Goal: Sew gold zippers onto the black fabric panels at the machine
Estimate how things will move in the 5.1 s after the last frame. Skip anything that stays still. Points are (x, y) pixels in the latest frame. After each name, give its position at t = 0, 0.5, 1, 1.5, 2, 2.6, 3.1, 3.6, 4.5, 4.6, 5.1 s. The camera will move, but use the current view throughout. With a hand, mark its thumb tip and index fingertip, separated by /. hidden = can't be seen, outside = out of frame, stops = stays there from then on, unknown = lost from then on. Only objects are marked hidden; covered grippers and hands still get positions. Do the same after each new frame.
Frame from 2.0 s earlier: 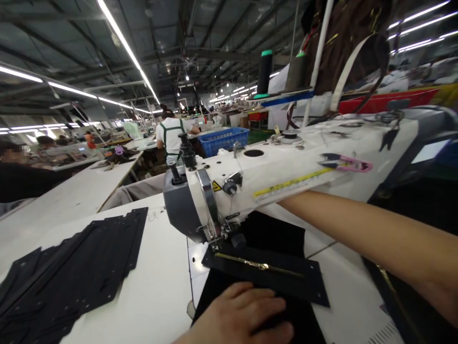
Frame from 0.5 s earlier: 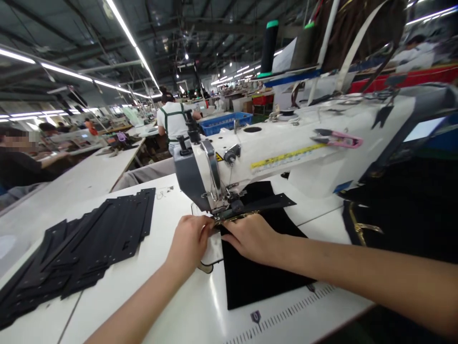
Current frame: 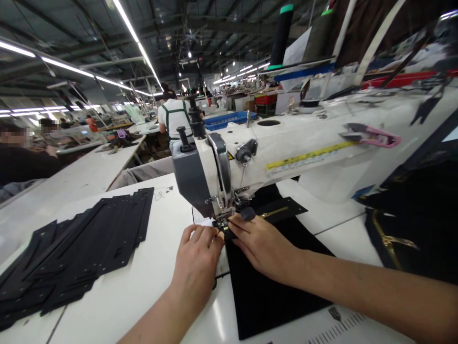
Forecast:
black fabric panel with gold zipper and trim: (266, 214) (271, 215) (265, 212) (264, 210) (253, 254) (272, 296) (263, 270) (261, 284) (268, 274) (268, 275) (265, 286)
left hand: (217, 242)/(226, 238) (223, 241)/(227, 239) (220, 237)/(223, 240) (219, 233)/(219, 237) (218, 258)/(226, 252) (243, 265)/(249, 258) (228, 239)/(226, 245) (222, 280)/(239, 268) (225, 260)/(232, 258) (225, 261)/(232, 259) (226, 254)/(234, 247)
right hand: (236, 238)/(227, 229) (235, 239)/(230, 231) (234, 234)/(228, 229) (233, 234)/(225, 232) (281, 281)/(261, 243) (281, 271)/(310, 303) outside/(188, 307) (274, 214)/(260, 212) (263, 206)/(265, 207) (259, 213)/(258, 213) (244, 246)/(230, 233)

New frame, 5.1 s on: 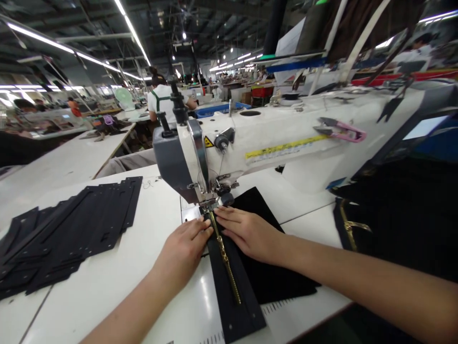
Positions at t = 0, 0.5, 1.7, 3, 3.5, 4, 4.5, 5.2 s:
black fabric panel with gold zipper and trim: (240, 263) (242, 263) (229, 238) (220, 224) (222, 203) (232, 210) (231, 203) (228, 202)
left hand: (207, 237)/(216, 231) (211, 238)/(218, 231) (207, 247)/(216, 243) (201, 236)/(212, 228) (209, 242)/(203, 233) (206, 250)/(216, 245) (206, 231)/(212, 231) (203, 234)/(211, 231)
right hand: (224, 230)/(212, 219) (224, 231)/(212, 221) (222, 246)/(212, 228) (213, 202)/(217, 208) (215, 222)/(218, 229) (224, 245)/(212, 237) (218, 233)/(209, 225) (218, 230)/(211, 223)

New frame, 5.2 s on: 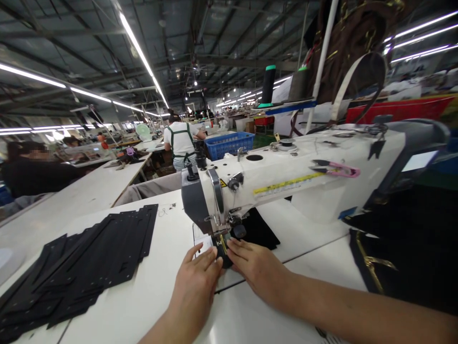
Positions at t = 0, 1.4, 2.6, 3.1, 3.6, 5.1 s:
black fabric panel with gold zipper and trim: (242, 231) (242, 223) (254, 263) (258, 246) (259, 244) (254, 232)
left hand: (220, 265)/(227, 262) (216, 247)/(220, 248) (209, 289)/(211, 304) (285, 323)/(298, 302) (223, 271)/(229, 261) (220, 247)/(222, 250)
right hand: (233, 261)/(226, 253) (227, 246)/(222, 247) unknown

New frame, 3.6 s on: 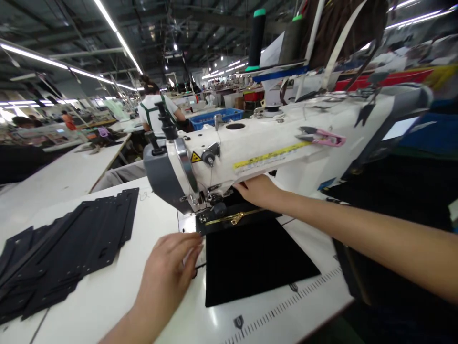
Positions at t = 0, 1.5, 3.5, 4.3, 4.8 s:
black fabric panel with gold zipper and trim: (240, 220) (236, 209) outside hidden hidden
black fabric panel with gold zipper: hidden (371, 227) (371, 227) (371, 227) (380, 244)
black slotted trim strip: hidden hidden hidden (40, 282) (147, 303)
left hand: (203, 249)/(209, 239) (201, 227)/(204, 229) outside (94, 274)/(96, 255) unknown

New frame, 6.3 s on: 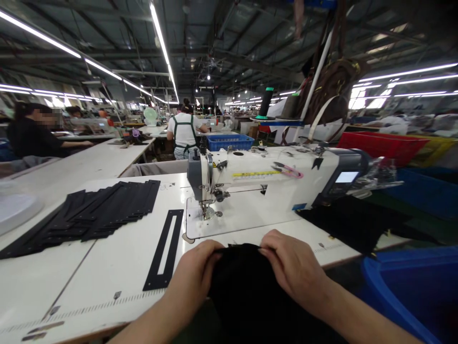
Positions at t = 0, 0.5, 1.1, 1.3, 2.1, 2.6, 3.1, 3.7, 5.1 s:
black fabric panel with gold zipper: (247, 287) (286, 305) (247, 249) (241, 253) (239, 249) (243, 249) (241, 250) (235, 252) (239, 242)
black slotted trim strip: (165, 247) (165, 247) (165, 247) (165, 247) (165, 247) (165, 247) (165, 247) (179, 263) (210, 249)
left hand: (219, 258)/(229, 258) (263, 266)/(265, 260) (210, 233)/(220, 227) (229, 279)/(217, 236) (229, 281)/(217, 224) (229, 278)/(217, 224) (207, 321)/(226, 303) (171, 289)/(182, 256) (202, 237)/(210, 228)
right hand: (265, 251)/(260, 256) (272, 275)/(277, 267) (246, 282)/(238, 255) (252, 227)/(255, 223) (226, 241)/(221, 222) (270, 243)/(272, 233) (224, 235)/(216, 221) (211, 242)/(206, 227) (219, 242)/(210, 222)

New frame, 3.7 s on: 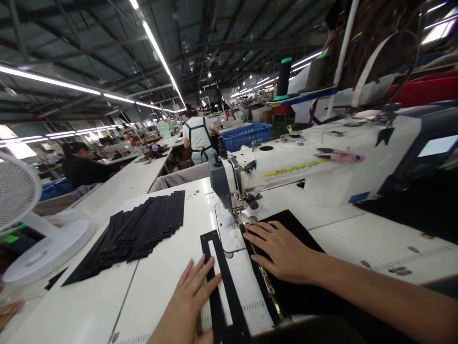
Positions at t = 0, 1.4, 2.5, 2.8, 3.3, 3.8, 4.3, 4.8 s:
black fabric panel with gold zipper: (286, 268) (288, 256) (286, 248) (286, 249) (288, 260) (276, 245) (272, 238) (272, 237)
black slotted trim strip: (222, 285) (253, 266) (252, 250) (256, 253) (259, 265) (253, 253) (250, 244) (250, 243)
left hand: (220, 316)/(224, 276) (241, 250)/(248, 239) unknown
right hand: (253, 257)/(243, 238) (263, 255)/(247, 231) (265, 261)/(252, 227) (265, 255)/(254, 226) (265, 254)/(245, 235) (259, 244)/(241, 228) (257, 239)/(239, 226) (258, 239)/(240, 226)

